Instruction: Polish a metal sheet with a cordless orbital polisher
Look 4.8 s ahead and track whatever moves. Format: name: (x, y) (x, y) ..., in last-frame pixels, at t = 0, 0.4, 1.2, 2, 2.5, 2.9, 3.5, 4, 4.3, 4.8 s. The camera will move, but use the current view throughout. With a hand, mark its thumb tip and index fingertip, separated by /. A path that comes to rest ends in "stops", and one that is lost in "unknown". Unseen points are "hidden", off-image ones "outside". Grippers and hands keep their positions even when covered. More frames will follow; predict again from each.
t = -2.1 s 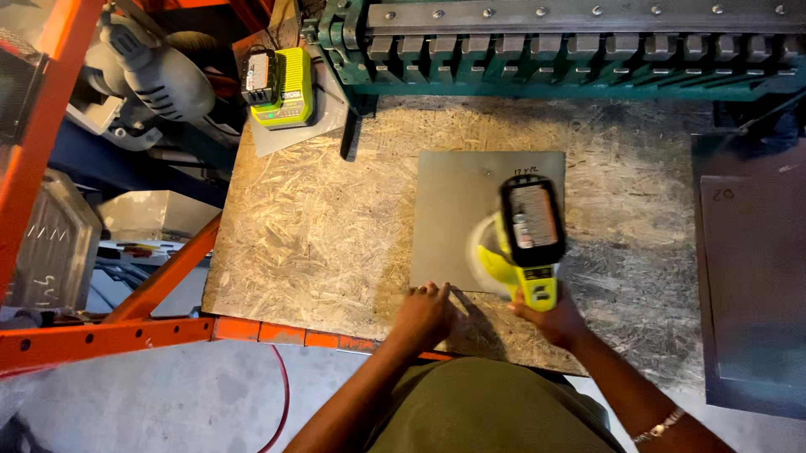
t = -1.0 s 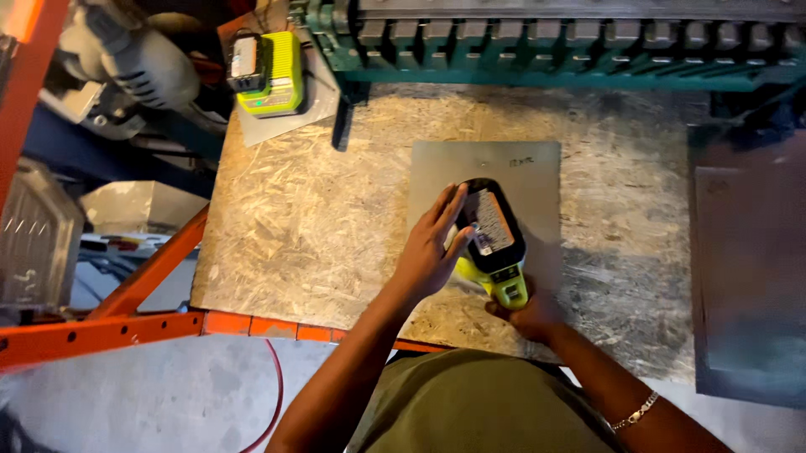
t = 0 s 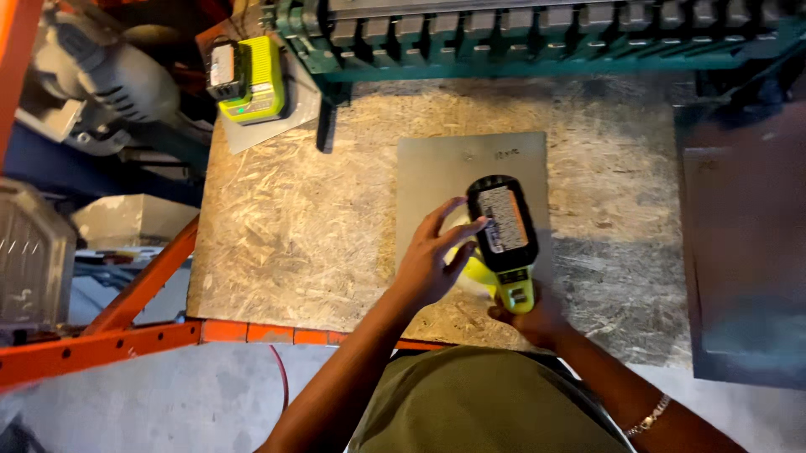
yellow-green cordless orbital polisher: (501, 245) (404, 242) (418, 218) (534, 209) (620, 211) (648, 220) (594, 234) (584, 233) (607, 242) (610, 233)
square metal sheet marked 12x12: (471, 206) (471, 206) (471, 206) (471, 206) (471, 206) (471, 206) (471, 206) (477, 206) (454, 207) (383, 205)
left hand: (468, 245)/(484, 224) (366, 252)/(372, 228) (387, 240)/(382, 202) (448, 256)/(445, 231) (452, 281)/(451, 233) (459, 246)/(401, 221) (459, 254)/(399, 211) (416, 232)/(407, 228) (394, 229)/(392, 230) (347, 238)/(344, 232)
right hand: (490, 315)/(501, 306) (411, 304)/(430, 304) (427, 274)/(425, 264) (593, 231)/(553, 249) (710, 217)/(678, 227) (743, 221)/(709, 220) (644, 245)/(608, 263) (621, 251)/(593, 269) (646, 259)/(618, 276) (629, 262)/(609, 277)

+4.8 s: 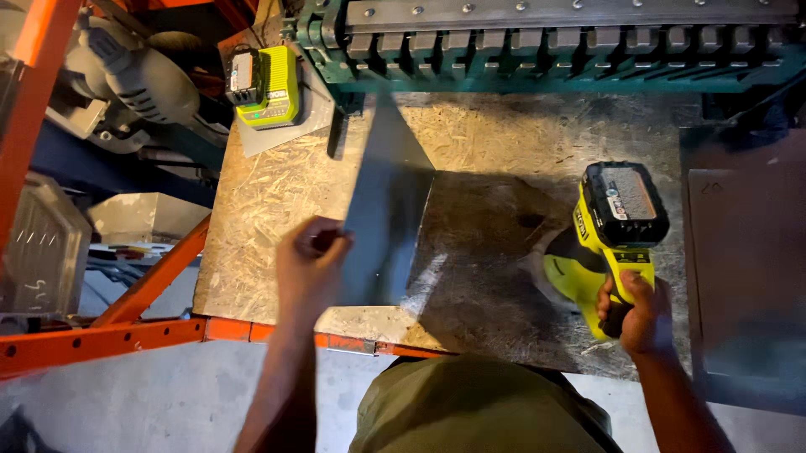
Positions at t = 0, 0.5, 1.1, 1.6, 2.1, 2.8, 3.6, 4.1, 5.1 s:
yellow-green cordless orbital polisher: (607, 245) (678, 255) (693, 278) (647, 262) (542, 233) (518, 221) (542, 206) (526, 231) (531, 212)
square metal sheet marked 12x12: (384, 208) (497, 222) (473, 216) (471, 216) (458, 210) stops
left hand: (349, 239)/(346, 233) (579, 270)/(565, 206) (551, 227)/(544, 201) (434, 214)/(423, 191) (383, 252)/(384, 248) (386, 257)/(388, 230) (410, 257)/(416, 234) (414, 264)/(416, 232) (414, 263)/(416, 232)
right hand: (625, 274)/(606, 288) (692, 293)/(676, 299) (711, 319)/(684, 328) (671, 300)/(646, 313) (574, 242)/(550, 258) (510, 258)/(514, 267) (520, 254)/(535, 260) (519, 282)/(548, 273) (519, 254)/(531, 264)

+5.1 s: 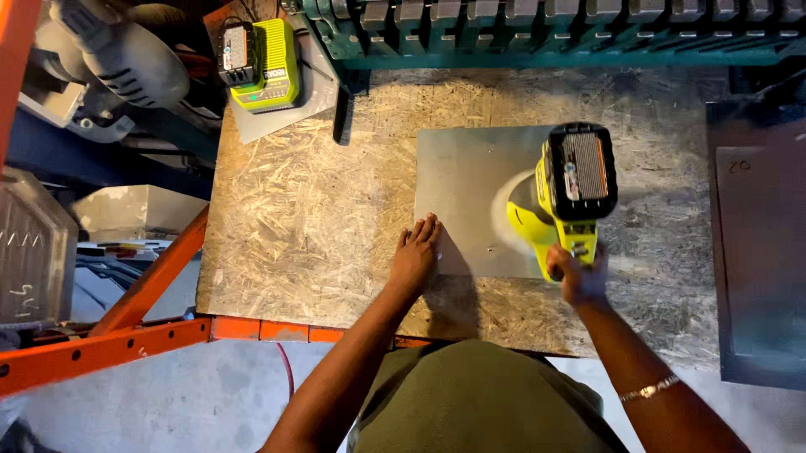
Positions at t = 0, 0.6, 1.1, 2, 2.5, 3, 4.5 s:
yellow-green cordless orbital polisher: (564, 201) (558, 145) (558, 132) (535, 174) (565, 133) (564, 130) (572, 225)
right hand: (551, 245)/(564, 256) (543, 182)/(550, 197) (544, 166)/(556, 180) (530, 213)/(538, 223) (552, 167)/(559, 180) (545, 165)/(554, 180) (555, 271)/(563, 279)

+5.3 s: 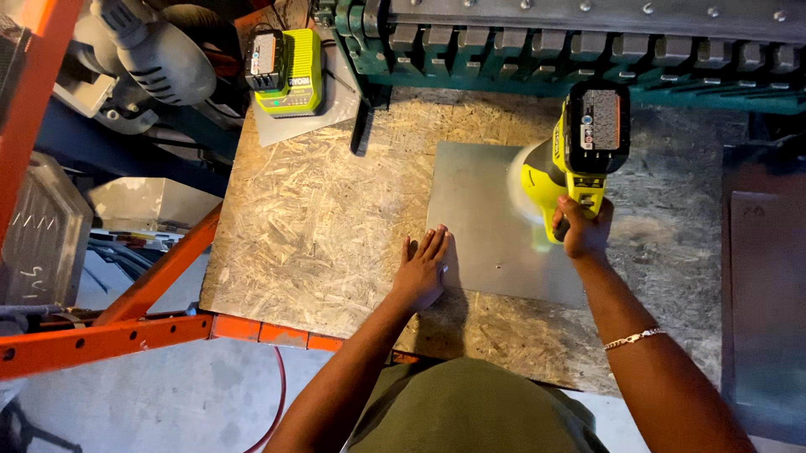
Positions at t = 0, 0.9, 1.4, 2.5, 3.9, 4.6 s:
yellow-green cordless orbital polisher: (577, 161) (591, 240) (550, 196) (586, 203) (593, 203) (570, 263)
right hand: (558, 192)/(561, 211) (567, 281)/(568, 303) (544, 234)/(567, 234) (570, 239)/(571, 264) (574, 235)/(584, 252) (552, 311)/(559, 324)

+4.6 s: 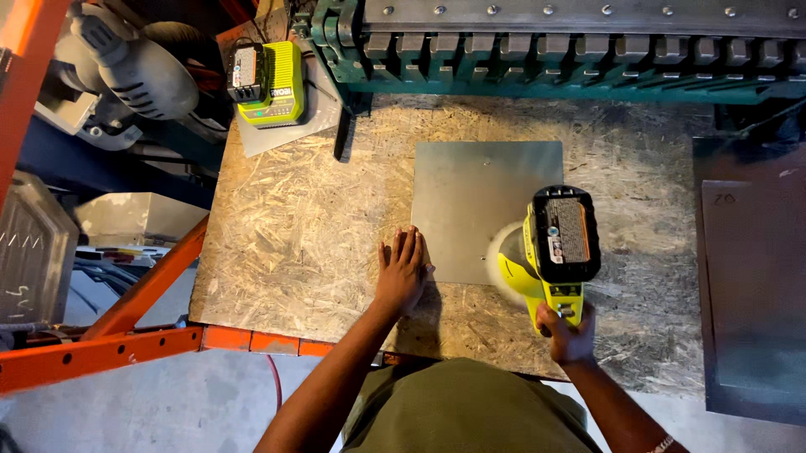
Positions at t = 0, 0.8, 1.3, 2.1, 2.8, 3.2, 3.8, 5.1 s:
yellow-green cordless orbital polisher: (552, 255) (517, 188) (458, 176) (439, 137) (443, 139) (427, 150) (456, 174) (471, 184)
left hand: (431, 266)/(420, 234) (432, 268)/(421, 236) (438, 263)/(402, 232) (434, 268)/(403, 225) (434, 267)/(405, 226) (435, 267)/(403, 227) (437, 265)/(397, 227) (437, 265)/(394, 230)
right hand: (537, 303)/(544, 316) (508, 227)/(513, 245) (452, 224)/(468, 226) (429, 184)/(438, 195) (433, 184)/(444, 199) (423, 192)/(438, 210) (450, 220)/(464, 226) (466, 230)/(487, 229)

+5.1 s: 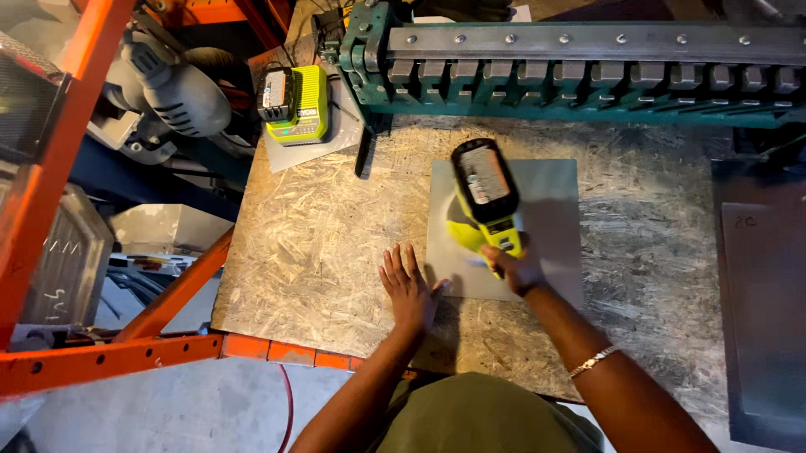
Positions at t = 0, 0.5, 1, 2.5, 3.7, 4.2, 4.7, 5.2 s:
yellow-green cordless orbital polisher: (485, 201) (445, 226) (454, 245) (478, 218) (551, 255) (552, 223) (511, 219) (565, 232)
left hand: (450, 281)/(409, 245) (419, 275)/(396, 248) (406, 264)/(423, 250) (431, 272)/(436, 260) (442, 303)/(443, 285) stops
right hand: (479, 246)/(500, 246) (450, 271)/(459, 264) (450, 294)/(461, 296) (481, 269)/(492, 266) (549, 304)/(560, 303) (545, 266)/(558, 265) (508, 263)/(522, 273) (559, 279)/(579, 274)

